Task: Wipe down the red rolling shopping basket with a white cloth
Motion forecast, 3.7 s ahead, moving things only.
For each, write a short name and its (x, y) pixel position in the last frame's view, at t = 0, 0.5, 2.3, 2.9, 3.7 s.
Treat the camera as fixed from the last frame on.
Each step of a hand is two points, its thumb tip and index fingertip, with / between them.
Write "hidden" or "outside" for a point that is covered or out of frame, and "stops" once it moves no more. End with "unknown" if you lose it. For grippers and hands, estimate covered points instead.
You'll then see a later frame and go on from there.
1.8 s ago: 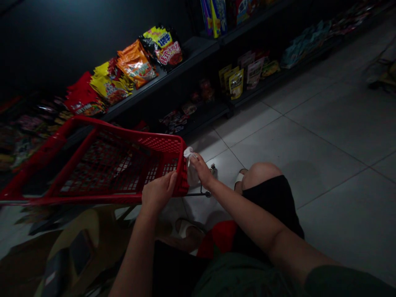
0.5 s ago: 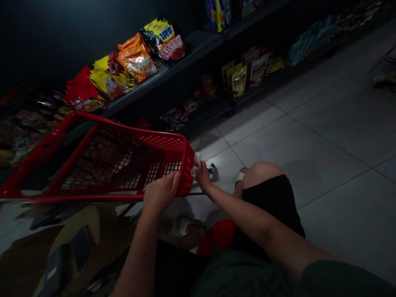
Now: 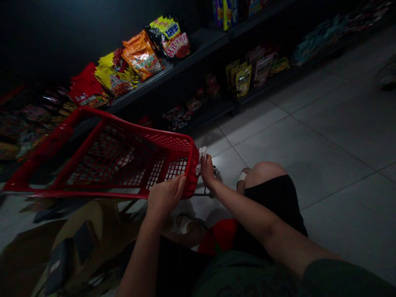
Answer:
red rolling shopping basket: (124, 158) (121, 159) hidden (163, 167) (166, 174)
white cloth: hidden (196, 172) (175, 132) (174, 129) (155, 173)

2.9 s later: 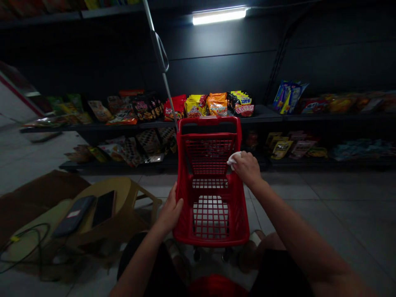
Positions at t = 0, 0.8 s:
white cloth: (234, 160) (197, 182)
left hand: (180, 196)/(176, 182) (189, 183)/(181, 171)
right hand: (233, 165)/(233, 162) (199, 181)/(199, 181)

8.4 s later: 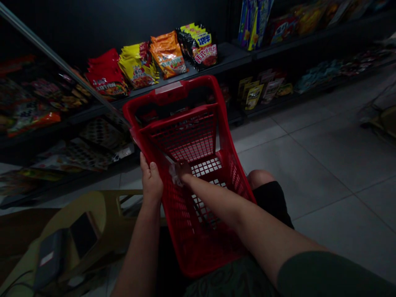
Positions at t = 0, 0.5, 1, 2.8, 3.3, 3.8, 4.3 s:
red rolling shopping basket: (195, 172) (196, 171) (194, 171) (195, 166) (194, 165) stops
white cloth: hidden hidden (183, 184) (188, 194) (191, 198) (207, 211) (206, 213)
left hand: (153, 162)/(143, 151) (154, 162)/(143, 151) (153, 158)/(142, 148) (154, 153)/(143, 144) (152, 154)/(142, 144) stops

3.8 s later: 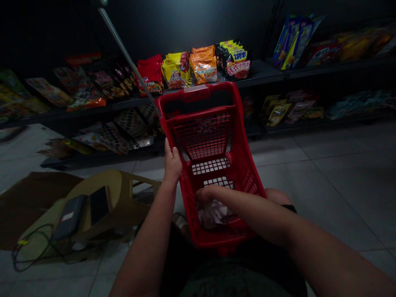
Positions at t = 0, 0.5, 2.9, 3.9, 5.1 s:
red rolling shopping basket: (209, 165) (207, 165) (205, 176) stops
white cloth: (212, 214) (210, 216) (198, 144) (210, 142) (205, 145)
left hand: (175, 147)/(167, 137) (173, 147)/(165, 136) (175, 160)/(161, 142) (173, 164)/(160, 149) (173, 166)/(159, 151)
right hand: (201, 209)/(200, 207) (202, 215)/(201, 212) (198, 143)/(192, 139) (210, 138)/(208, 135) (201, 150)/(201, 145)

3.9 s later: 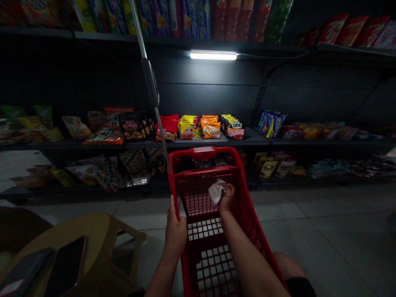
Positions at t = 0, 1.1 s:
right hand: (217, 188)/(215, 184) (206, 198)/(206, 193)

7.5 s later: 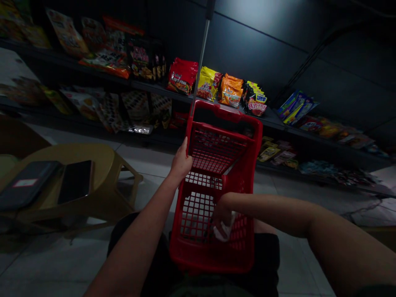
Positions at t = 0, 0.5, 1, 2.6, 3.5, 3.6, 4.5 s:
red rolling shopping basket: (215, 188) (216, 191) (208, 191) (211, 177) (222, 176) (223, 177) (205, 162)
white cloth: (224, 229) (238, 184) (251, 142) (236, 161) (247, 145) (248, 144) (226, 200)
left hand: (189, 157)/(187, 135) (189, 156)/(187, 136) (185, 156)/(182, 135) (234, 171)/(227, 164) (238, 179)/(233, 168) (239, 178)/(234, 167) (224, 166)/(221, 156)

